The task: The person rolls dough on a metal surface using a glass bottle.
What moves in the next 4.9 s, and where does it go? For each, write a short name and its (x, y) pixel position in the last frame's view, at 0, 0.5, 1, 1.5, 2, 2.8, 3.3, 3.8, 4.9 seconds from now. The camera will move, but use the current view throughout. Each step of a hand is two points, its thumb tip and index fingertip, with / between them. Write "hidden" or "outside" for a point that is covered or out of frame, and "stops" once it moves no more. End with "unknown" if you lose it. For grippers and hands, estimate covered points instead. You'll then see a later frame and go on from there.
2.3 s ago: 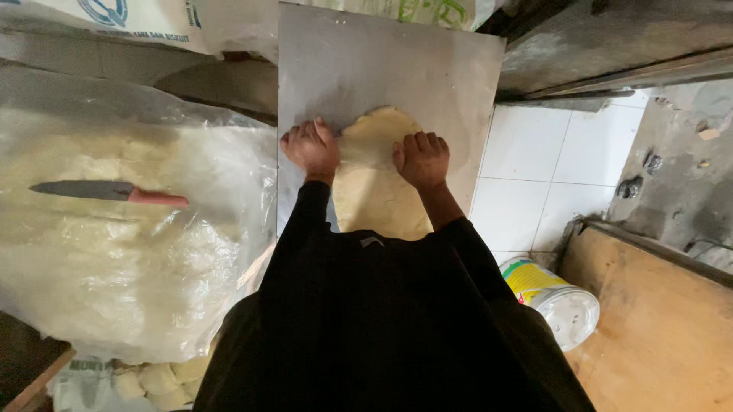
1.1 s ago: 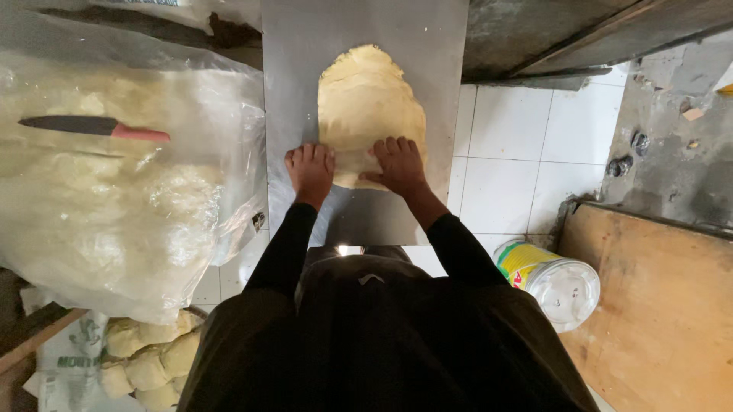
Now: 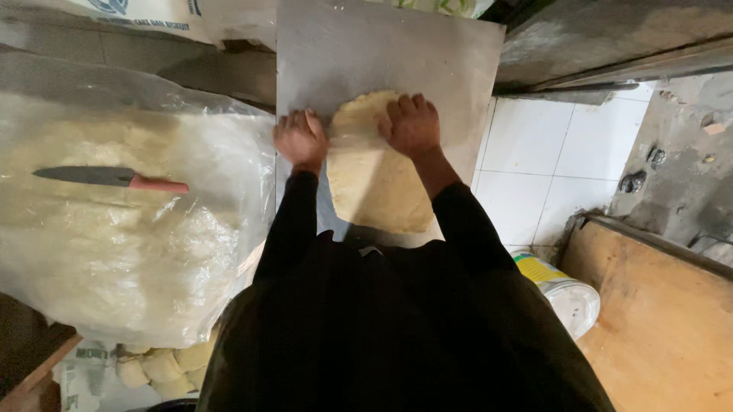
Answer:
clear glass bottle: (360, 140) (359, 129) (378, 215) (412, 202) (415, 161) (412, 142) (369, 221) (369, 169) (367, 120)
left hand: (309, 110)/(309, 118) (309, 96)/(308, 108) (353, 210)/(343, 202) (389, 186)/(384, 186) (383, 131)/(377, 140) (382, 110)/(376, 118) (338, 227)/(330, 216) (326, 150)/(321, 151) (341, 89)/(336, 96)
right hand: (382, 119)/(394, 111) (369, 109)/(390, 94) (392, 226)/(406, 198) (435, 202)/(439, 192) (447, 147)/(451, 147) (429, 135)/(450, 124) (382, 237)/(393, 204) (392, 167)/(400, 151) (375, 86)/(378, 78)

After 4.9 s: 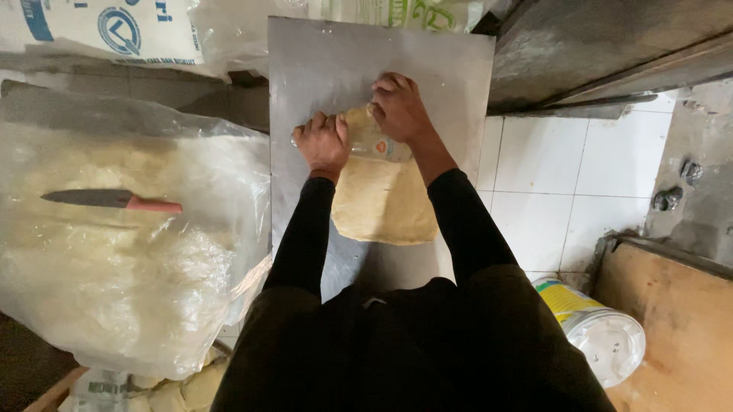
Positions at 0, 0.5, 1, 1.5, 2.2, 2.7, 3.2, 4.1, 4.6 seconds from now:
clear glass bottle: (366, 142) (372, 156) (373, 180) (378, 205) (372, 206) (371, 233) (354, 293) (72, 257) (90, 219)
left hand: (339, 114)/(336, 121) (343, 133)/(337, 126) (333, 171)/(328, 168) (335, 206)/(335, 194) (338, 230)/(331, 218) (342, 248)/(328, 227) (330, 313)/(317, 291) (118, 252)/(78, 280) (146, 237)/(88, 263)
right hand: (373, 110)/(376, 102) (363, 181)/(373, 134) (400, 168)/(405, 170) (406, 206)/(414, 190) (389, 207)/(402, 194) (388, 255)/(401, 224) (376, 306)/(381, 279) (386, 301)/(389, 288) (387, 302)/(390, 288)

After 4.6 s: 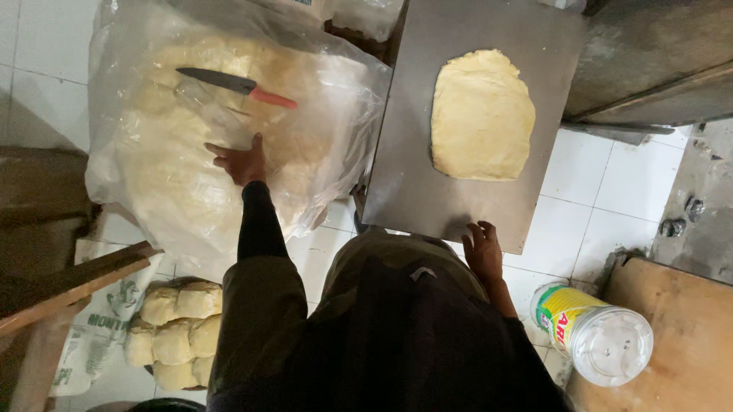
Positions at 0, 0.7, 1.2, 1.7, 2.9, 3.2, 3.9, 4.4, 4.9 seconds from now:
clear glass bottle: (214, 112) (199, 100) (205, 96) stops
flattened sheet of dough: (482, 117) (482, 117) (482, 117) (482, 117) (498, 122) (539, 86) (482, 152) (478, 148) (477, 146)
left hand: (260, 137)/(204, 147) (248, 98)/(224, 130) (246, 96)/(202, 118) (315, 124)/(306, 114) (475, 91)/(464, 85) (513, 68)/(513, 57) (434, 213)/(443, 194) (448, 209)/(453, 197) (452, 203)/(454, 194)
right hand: (464, 236)/(470, 224) (469, 238)/(472, 229) (473, 236)/(476, 228) (509, 198)/(514, 190) (518, 112)/(516, 101) (559, 106)/(560, 89) (488, 223)/(493, 206) (466, 213)/(466, 196) (471, 215)/(468, 201)

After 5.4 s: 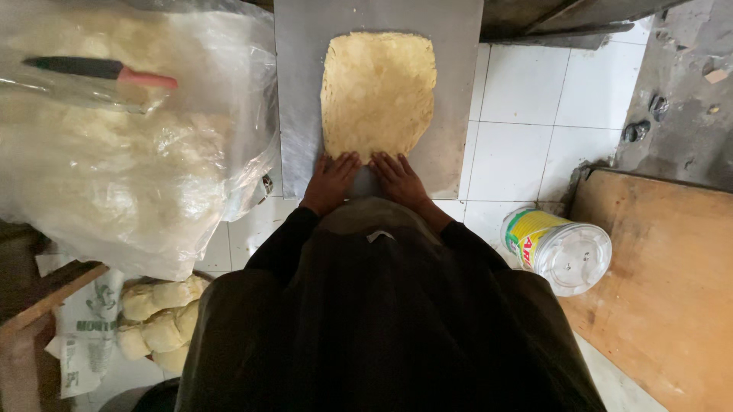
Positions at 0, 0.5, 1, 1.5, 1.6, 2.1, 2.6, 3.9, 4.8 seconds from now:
clear glass bottle: (65, 88) (65, 88) (65, 88) (65, 88) (65, 88) (41, 88) (133, 121) (361, 115) (355, 95)
left hand: (349, 190)/(357, 164) (346, 158)/(347, 151) (344, 163)/(346, 154) (224, 113)/(207, 111) (162, 101)/(131, 109) (98, 77)/(78, 105) (180, 164)/(156, 163) (338, 98)/(333, 99) (328, 86)/(314, 83)
right hand: (379, 194)/(374, 166) (359, 163)/(354, 150) (366, 169)/(368, 165) (353, 166)/(361, 158) (349, 166)/(358, 158) (357, 168)/(364, 158) (357, 163)/(367, 158) (387, 98)/(389, 89) (369, 108)/(382, 75)

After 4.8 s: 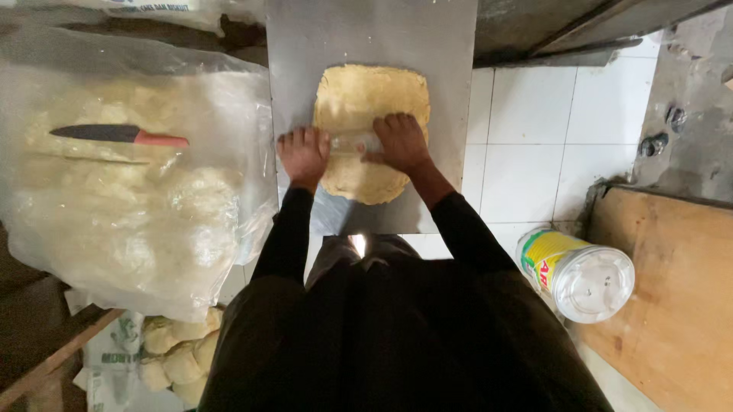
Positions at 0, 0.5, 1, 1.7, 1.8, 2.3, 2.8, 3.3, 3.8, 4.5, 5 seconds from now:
clear glass bottle: (354, 143) (333, 180) (329, 112) (337, 80) (342, 112) (391, 179) (402, 94) (400, 60) (403, 106) (402, 121) (400, 73)
left hand: (325, 139)/(313, 137) (324, 181)/(317, 166) (309, 112)/(308, 114) (309, 58)/(304, 70) (320, 95)/(308, 100) (368, 175)/(360, 159) (369, 105)/(365, 110) (357, 54)/(353, 69) (365, 104)/(360, 105) (364, 126)/(361, 124) (355, 63)/(352, 67)
right hand: (366, 158)/(377, 128) (354, 183)/(361, 163) (362, 124)/(370, 116) (349, 101)/(369, 79) (352, 133)/(367, 98) (397, 190)/(418, 162) (419, 112)/(427, 109) (421, 50)/(428, 59) (416, 106)/(431, 86) (420, 124)/(426, 114) (419, 47)/(445, 26)

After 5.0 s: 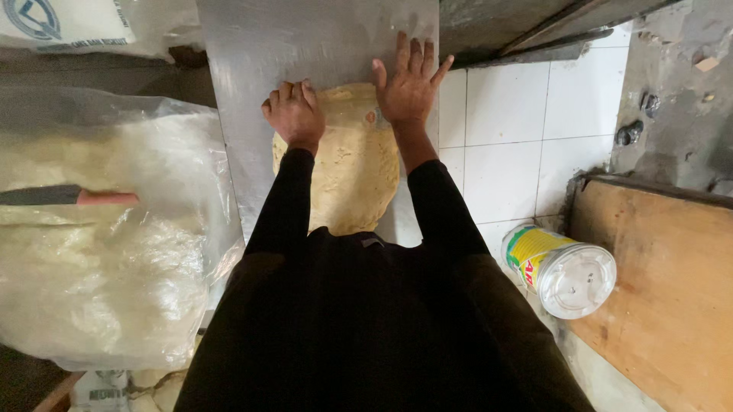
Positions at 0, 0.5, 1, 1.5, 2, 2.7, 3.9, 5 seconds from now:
clear glass bottle: (353, 117) (346, 189) (322, 189) (313, 113) (320, 157) (316, 121) (355, 193) (342, 77)
left hand: (307, 85)/(305, 87) (309, 178)/(304, 174) (279, 187)/(277, 183) (250, 71)/(255, 86) (282, 148)/(277, 141) (270, 91)/(271, 96) (325, 190)/(315, 177) (300, 49)/(297, 54)
right hand: (377, 64)/(405, 36) (368, 191)/(397, 170) (340, 188)/(345, 165) (340, 90)/(352, 81) (336, 166)/(359, 130) (331, 111)/(347, 99) (376, 206)/(390, 177) (360, 66)/(383, 53)

